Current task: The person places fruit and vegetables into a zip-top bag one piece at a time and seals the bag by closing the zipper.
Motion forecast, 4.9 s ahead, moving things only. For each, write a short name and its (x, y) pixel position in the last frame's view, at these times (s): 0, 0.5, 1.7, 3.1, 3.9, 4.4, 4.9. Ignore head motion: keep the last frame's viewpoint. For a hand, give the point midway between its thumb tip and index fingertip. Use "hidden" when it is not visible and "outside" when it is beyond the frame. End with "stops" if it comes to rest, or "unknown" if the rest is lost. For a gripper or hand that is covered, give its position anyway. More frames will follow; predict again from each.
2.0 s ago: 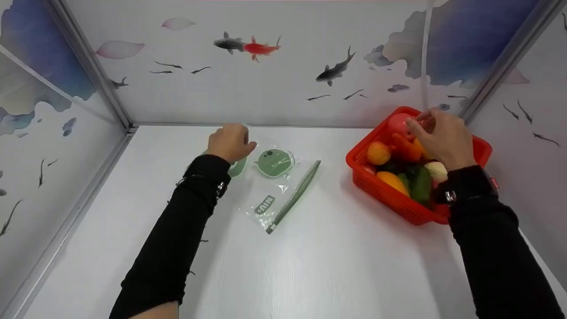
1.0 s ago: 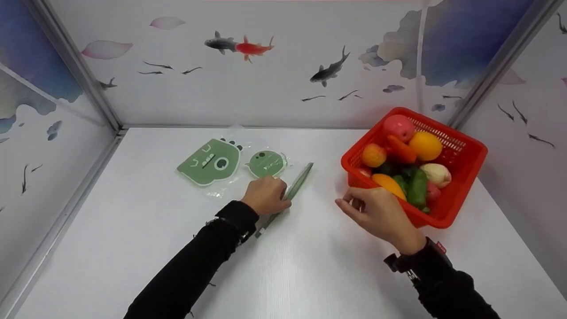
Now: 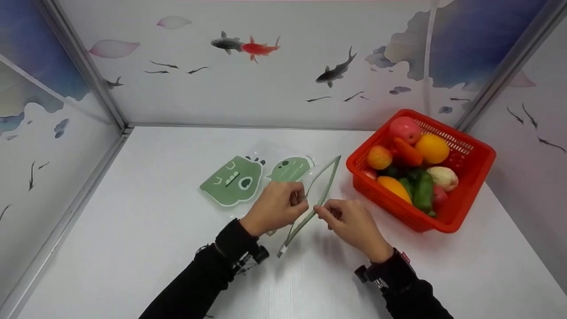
red plastic basket: (421, 172) (421, 172) (421, 172) (405, 190) (396, 204) stops
long green pepper: (424, 191) (424, 191) (424, 191) (424, 191) (424, 191) (393, 222) (386, 219)
left hand: (306, 205) (294, 204) (293, 203) (286, 200) stops
right hand: (320, 215) (324, 223) (330, 228) (366, 224) (412, 193) (410, 234) (400, 236)

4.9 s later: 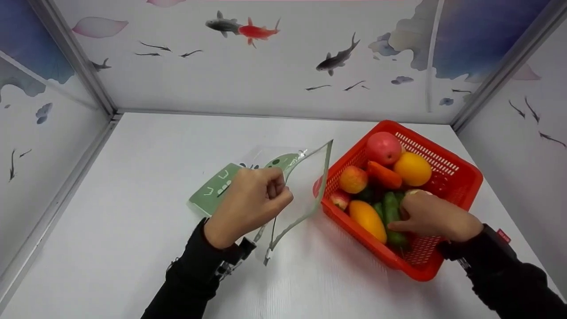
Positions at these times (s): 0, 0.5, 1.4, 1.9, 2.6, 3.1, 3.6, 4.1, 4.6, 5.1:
clear zip-top bag with green dinosaur print: (268, 192) (267, 192) (267, 191) (270, 195) (271, 201) (272, 205) (270, 206) stops
long green pepper: (393, 218) (384, 213) (384, 184) (336, 201) (307, 210) (287, 221) hidden hidden hidden hidden
pale yellow pear: (416, 193) (416, 193) (416, 193) (416, 193) (416, 193) (416, 193) (416, 193) (416, 193) (416, 193) (420, 204)
right hand: (400, 230) (391, 219) (412, 189) (357, 206) (319, 214) (295, 220) (311, 221) (405, 193) (422, 202) (419, 206)

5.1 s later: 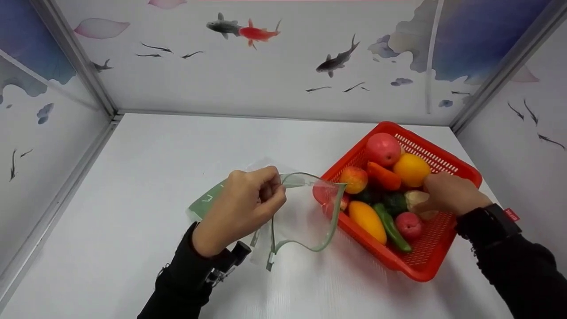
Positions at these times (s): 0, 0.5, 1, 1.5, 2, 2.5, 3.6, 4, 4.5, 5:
pale yellow pear: (420, 204) (416, 202) (419, 202) (423, 201) (431, 197) (414, 185) (322, 202) (298, 215) (286, 221) hidden
right hand: (419, 207) (419, 210) (422, 212) (426, 207) (437, 200) (422, 190) (330, 208) (306, 218) (285, 223) (274, 222)

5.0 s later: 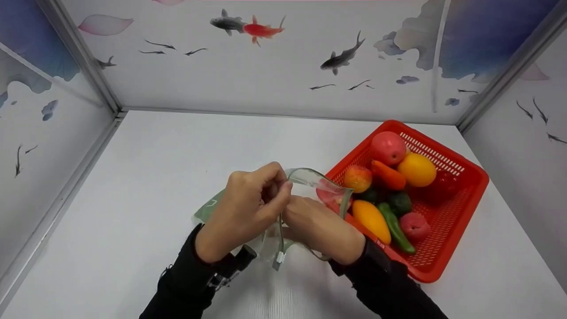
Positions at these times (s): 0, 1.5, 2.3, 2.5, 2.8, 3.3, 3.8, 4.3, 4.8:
orange carrot with green top: (388, 175) (386, 174) (390, 164) (382, 173) (376, 185) (374, 173) (393, 157) (385, 174) (385, 203)
right hand: (277, 221) (393, 182) (395, 174) (391, 180) (390, 190) (389, 186) (400, 175) (402, 184) (417, 213)

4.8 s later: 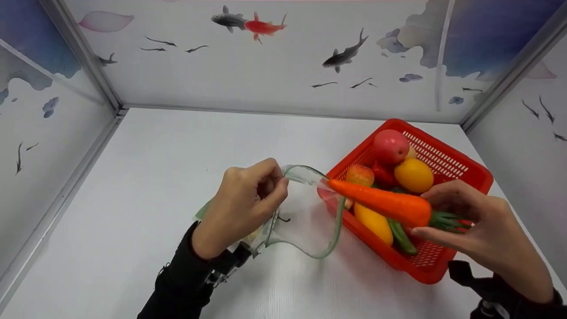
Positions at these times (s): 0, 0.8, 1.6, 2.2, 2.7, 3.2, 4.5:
clear zip-top bag with green dinosaur print: (273, 213) (273, 219) (270, 225) (270, 222) stops
orange carrot with green top: (386, 203) (309, 204) hidden hidden (287, 204) stops
right hand: (420, 214) (328, 218) (295, 211) (294, 215) (336, 194) (401, 126) (401, 147)

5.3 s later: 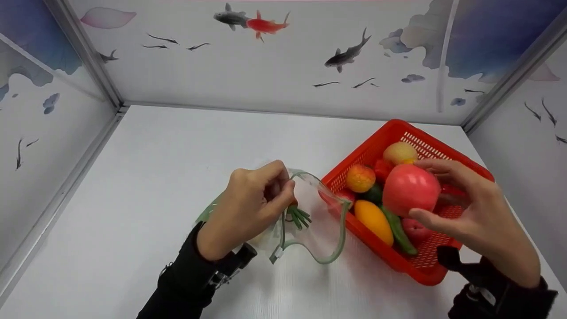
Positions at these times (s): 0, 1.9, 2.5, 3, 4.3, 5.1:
large pinkish-red apple: (411, 190) hidden (276, 227) stops
yellow-red peach: (361, 178) (361, 178) (361, 178) (361, 178) (364, 176) (352, 204)

